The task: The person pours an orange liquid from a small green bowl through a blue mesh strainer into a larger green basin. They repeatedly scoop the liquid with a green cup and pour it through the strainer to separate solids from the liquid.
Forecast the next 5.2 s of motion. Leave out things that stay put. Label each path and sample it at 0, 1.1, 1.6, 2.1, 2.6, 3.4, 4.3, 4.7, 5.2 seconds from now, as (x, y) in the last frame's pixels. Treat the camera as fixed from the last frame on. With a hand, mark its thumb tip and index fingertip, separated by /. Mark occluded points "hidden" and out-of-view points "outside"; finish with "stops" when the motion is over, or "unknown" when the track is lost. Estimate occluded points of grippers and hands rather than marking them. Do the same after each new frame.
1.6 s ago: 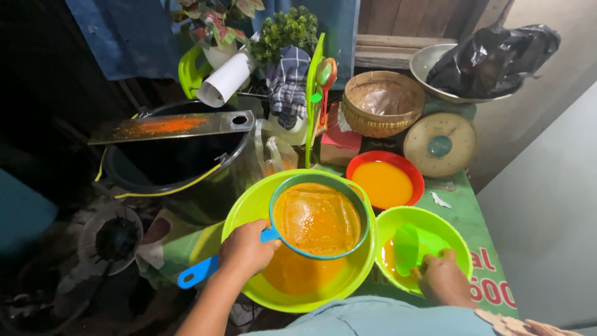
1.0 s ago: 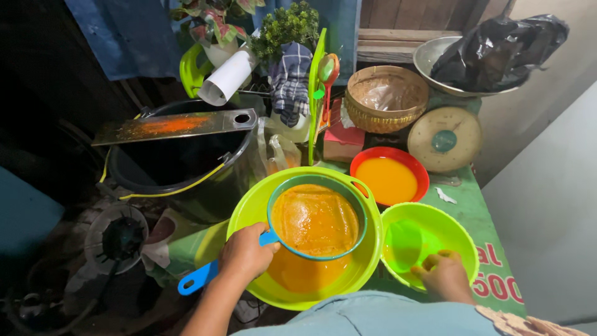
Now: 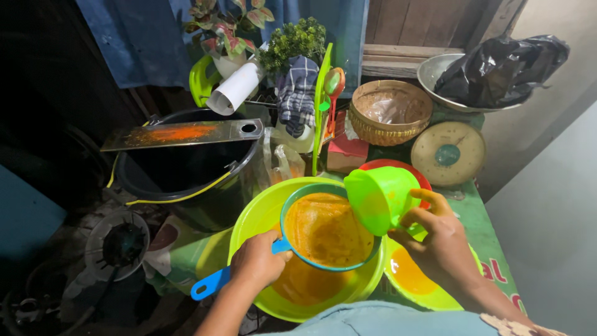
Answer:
blue-handled mesh strainer: (329, 228) (330, 227) (330, 226) (328, 228) (328, 231) (331, 231) (306, 249) (301, 259) (309, 240)
green plastic measuring cup: (382, 199) (432, 207) (434, 260) (420, 260) (421, 207) (372, 199) (363, 203) (355, 223) (363, 222)
left hand: (290, 255)/(284, 238) (290, 254)/(283, 238) (291, 253)/(284, 237) (288, 255)/(280, 243) (290, 260)/(280, 246) (294, 259)/(286, 245) (261, 281)/(252, 263) (251, 289)/(245, 271) (263, 272)/(254, 253)
right hand: (392, 234)/(405, 225) (454, 221)/(457, 229) (433, 280)/(446, 278) (424, 291)/(430, 286) (434, 231)/(440, 240) (390, 244)/(393, 234) (385, 212)/(380, 213) (375, 222)/(379, 223) (366, 220)/(375, 209)

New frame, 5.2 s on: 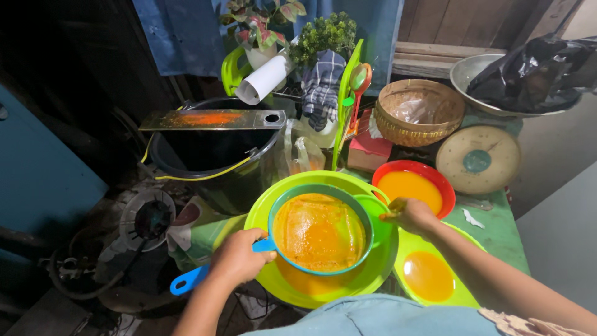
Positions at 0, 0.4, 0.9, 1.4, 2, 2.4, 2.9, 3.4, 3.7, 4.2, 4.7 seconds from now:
blue-handled mesh strainer: (320, 231) (326, 227) (331, 221) (333, 220) (327, 218) (320, 221) (324, 226) (321, 228) (318, 228) (315, 227) (311, 225)
green plastic measuring cup: (376, 218) (365, 230) stops
small lime-green bowl: (439, 266) (439, 266) (443, 270) (470, 260) (454, 158) (386, 150) (339, 136) (312, 136) (303, 139) (301, 140) (297, 140)
left hand: (273, 257)/(266, 238) (280, 253)/(273, 233) (288, 248)/(281, 230) (290, 246)/(284, 229) (288, 247)/(277, 228) (282, 253)/(272, 236) (283, 256)/(275, 241) (279, 258)/(273, 244) (277, 259)/(270, 244) (275, 259)/(268, 245) (272, 257)/(264, 244)
right hand: (381, 218)/(392, 209) (405, 222)/(412, 216) (478, 292)/(494, 314) (509, 292)/(508, 298) (506, 188)/(506, 189) (433, 172)/(434, 169) (382, 153)/(383, 147) (355, 150)/(356, 139) (346, 151)/(347, 140) (344, 152)/(345, 140) (339, 150)/(340, 135)

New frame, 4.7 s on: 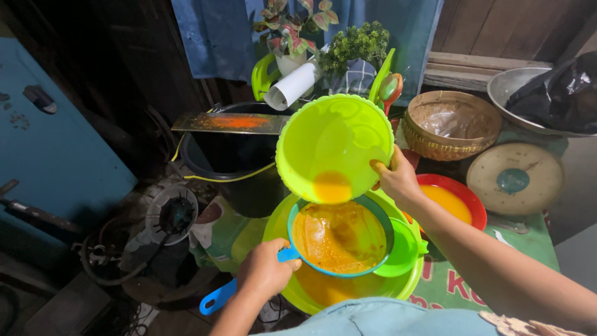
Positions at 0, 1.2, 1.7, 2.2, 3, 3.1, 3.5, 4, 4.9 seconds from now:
small lime-green bowl: (335, 149) (332, 160) (332, 162) (339, 143) (547, 240) (544, 263) (528, 301) (520, 298) (510, 289)
right hand: (372, 161)/(374, 146) (369, 163)/(365, 159) (368, 164)/(365, 160) (375, 167)/(371, 165) (531, 272)/(538, 276) (528, 290)/(530, 293) (515, 303)/(512, 305) (495, 297)/(490, 300) (421, 233)/(428, 233)

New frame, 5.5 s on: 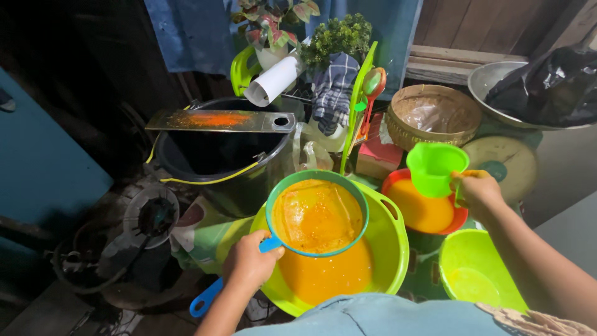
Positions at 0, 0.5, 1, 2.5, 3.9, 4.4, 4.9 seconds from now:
blue-handled mesh strainer: (317, 214) (321, 214) (323, 213) (332, 215) (320, 226) stops
green plastic measuring cup: (436, 169) (433, 193) (427, 198) (437, 180) (383, 200) stops
left hand: (282, 252)/(272, 238) (284, 251)/(272, 234) (286, 250)/(275, 234) (295, 251)/(286, 238) (285, 263)/(273, 248) stops
right hand: (452, 172)/(454, 174) (435, 208)/(440, 198) (429, 213)/(435, 203) (469, 181)/(467, 178) (417, 183)/(413, 179) (417, 185)/(415, 180) (416, 188)/(414, 183)

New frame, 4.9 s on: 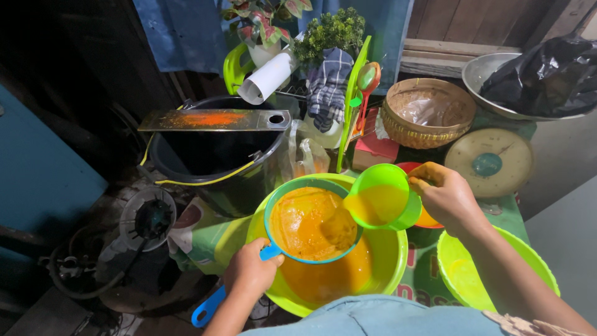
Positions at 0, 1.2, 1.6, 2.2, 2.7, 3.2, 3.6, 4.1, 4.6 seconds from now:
right hand: (411, 182)/(409, 177) (407, 181)/(407, 178) (407, 181)/(407, 178) (405, 181)/(404, 174) (405, 184)/(400, 175) (402, 186)/(399, 177) stops

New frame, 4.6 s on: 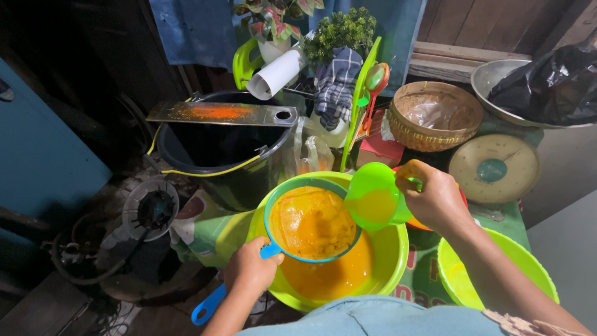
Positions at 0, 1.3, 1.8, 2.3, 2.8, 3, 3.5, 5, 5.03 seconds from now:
green plastic measuring cup: (377, 196) (375, 195) (375, 196) (374, 196) (372, 194) (372, 194) (372, 193) (360, 186) (361, 186)
right hand: (403, 186)/(400, 175) (397, 184)/(397, 174) (397, 184)/(396, 176) (395, 185)/(394, 177) (391, 185)/(392, 176) (390, 185)/(392, 176) (389, 186)/(392, 176) (374, 208)/(370, 199) (374, 208)/(370, 198)

